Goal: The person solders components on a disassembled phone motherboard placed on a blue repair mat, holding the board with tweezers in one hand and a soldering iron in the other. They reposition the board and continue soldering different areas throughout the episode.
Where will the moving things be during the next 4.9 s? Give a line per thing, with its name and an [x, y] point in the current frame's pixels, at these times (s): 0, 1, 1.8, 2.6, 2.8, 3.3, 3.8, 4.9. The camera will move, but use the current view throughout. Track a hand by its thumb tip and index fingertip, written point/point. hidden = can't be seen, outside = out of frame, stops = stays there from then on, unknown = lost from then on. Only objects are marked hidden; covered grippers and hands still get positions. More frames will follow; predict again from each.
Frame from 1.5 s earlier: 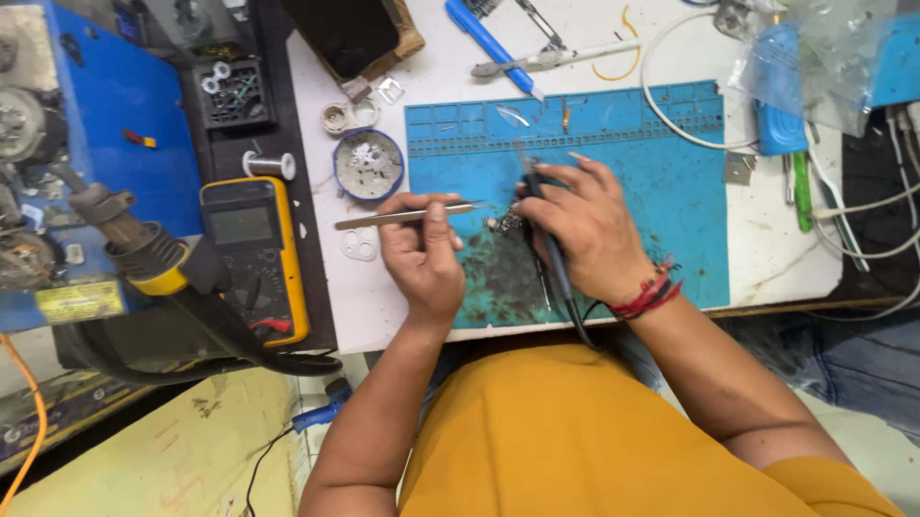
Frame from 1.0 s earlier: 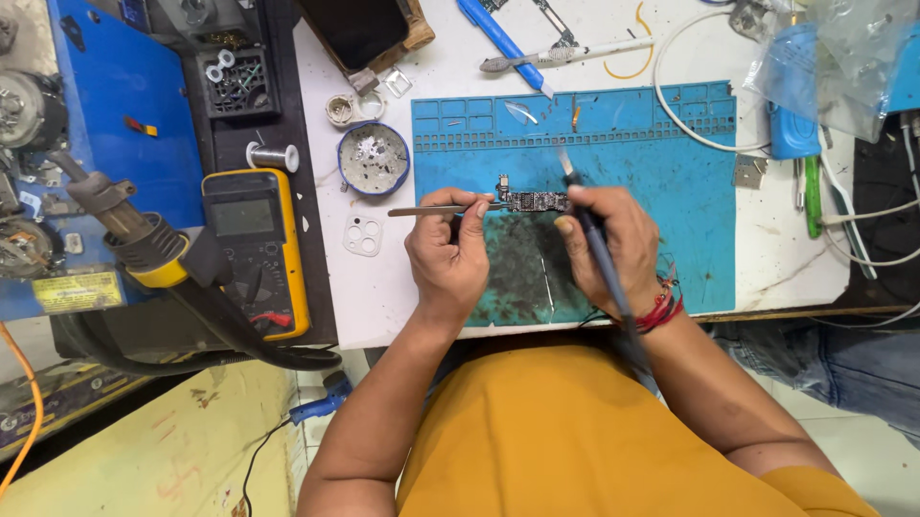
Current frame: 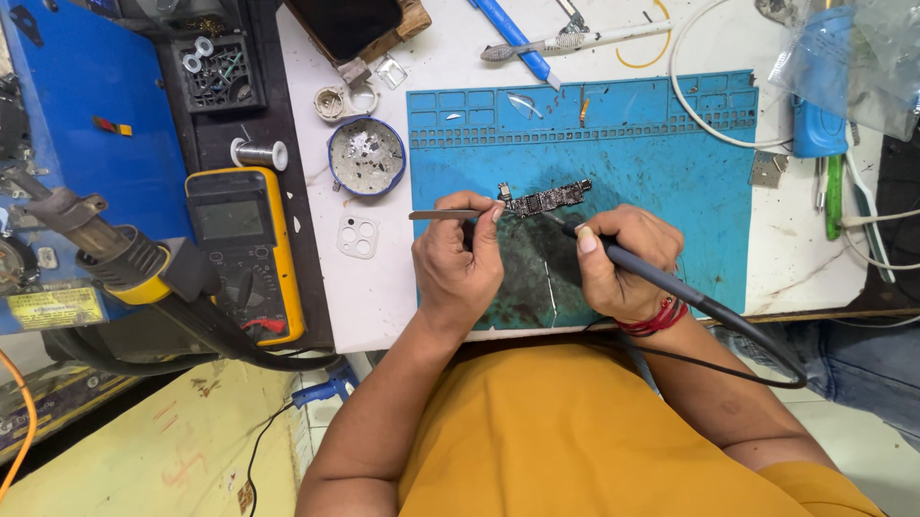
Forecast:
dark soldering iron: [658, 279] [632, 276] [630, 276] [628, 278] [628, 278] [632, 282] [627, 283] [623, 287]
right hand: [586, 228]/[591, 235] [568, 233]/[575, 237] [566, 233]/[574, 238] [564, 234]/[572, 238] [564, 234]/[572, 238] [570, 237]/[576, 239] [562, 240]/[571, 241] [560, 240]/[571, 243]

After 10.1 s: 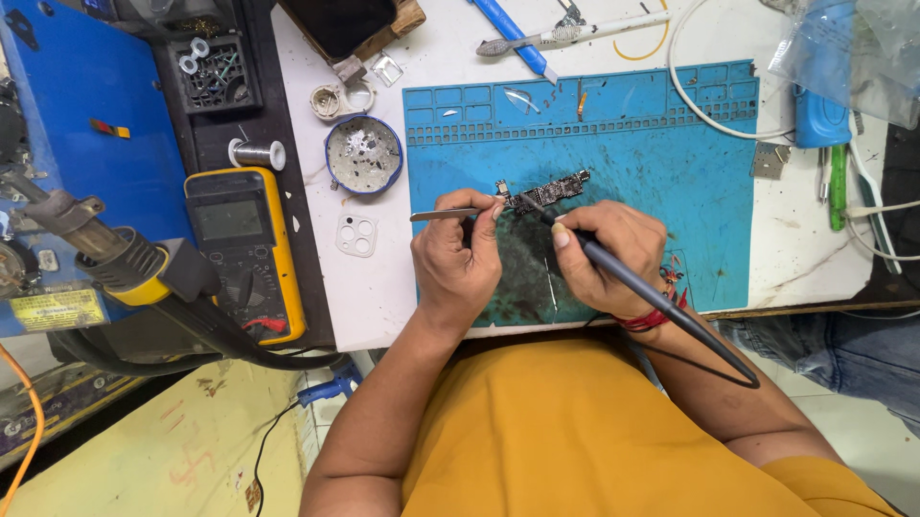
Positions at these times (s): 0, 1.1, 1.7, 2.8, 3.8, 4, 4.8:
phone motherboard: [548, 192] [540, 219] stops

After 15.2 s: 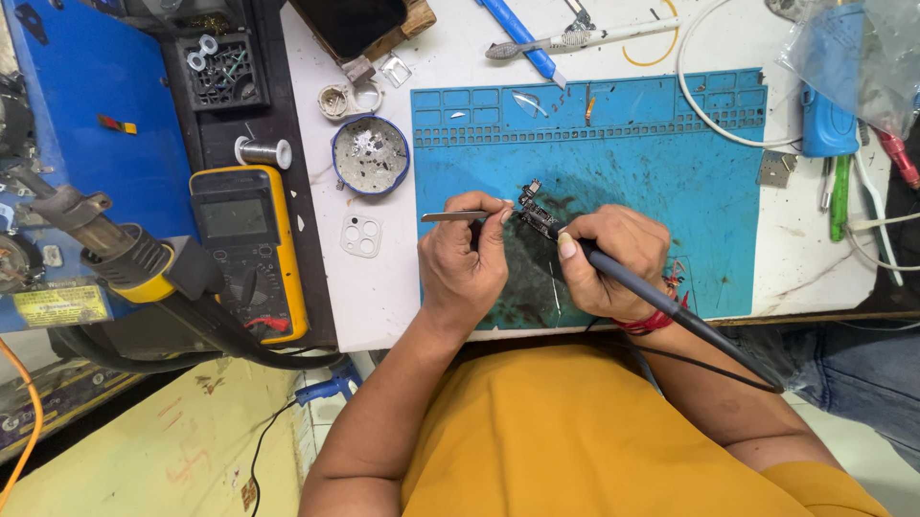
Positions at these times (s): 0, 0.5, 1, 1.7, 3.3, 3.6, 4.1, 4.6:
dark soldering iron: [634, 283] [634, 282] [633, 282] [631, 280] [632, 276] [629, 278] [584, 253] [604, 229]
phone motherboard: [543, 221] [544, 221] [545, 221] [542, 220] [544, 220] [543, 218] [543, 220] [549, 199]
right hand: [565, 233]/[573, 238] [566, 232]/[574, 237] [565, 228]/[575, 236] [564, 229]/[574, 236] [563, 229]/[572, 234] [561, 232]/[570, 237] [553, 228]/[561, 204] [564, 215]/[602, 175]

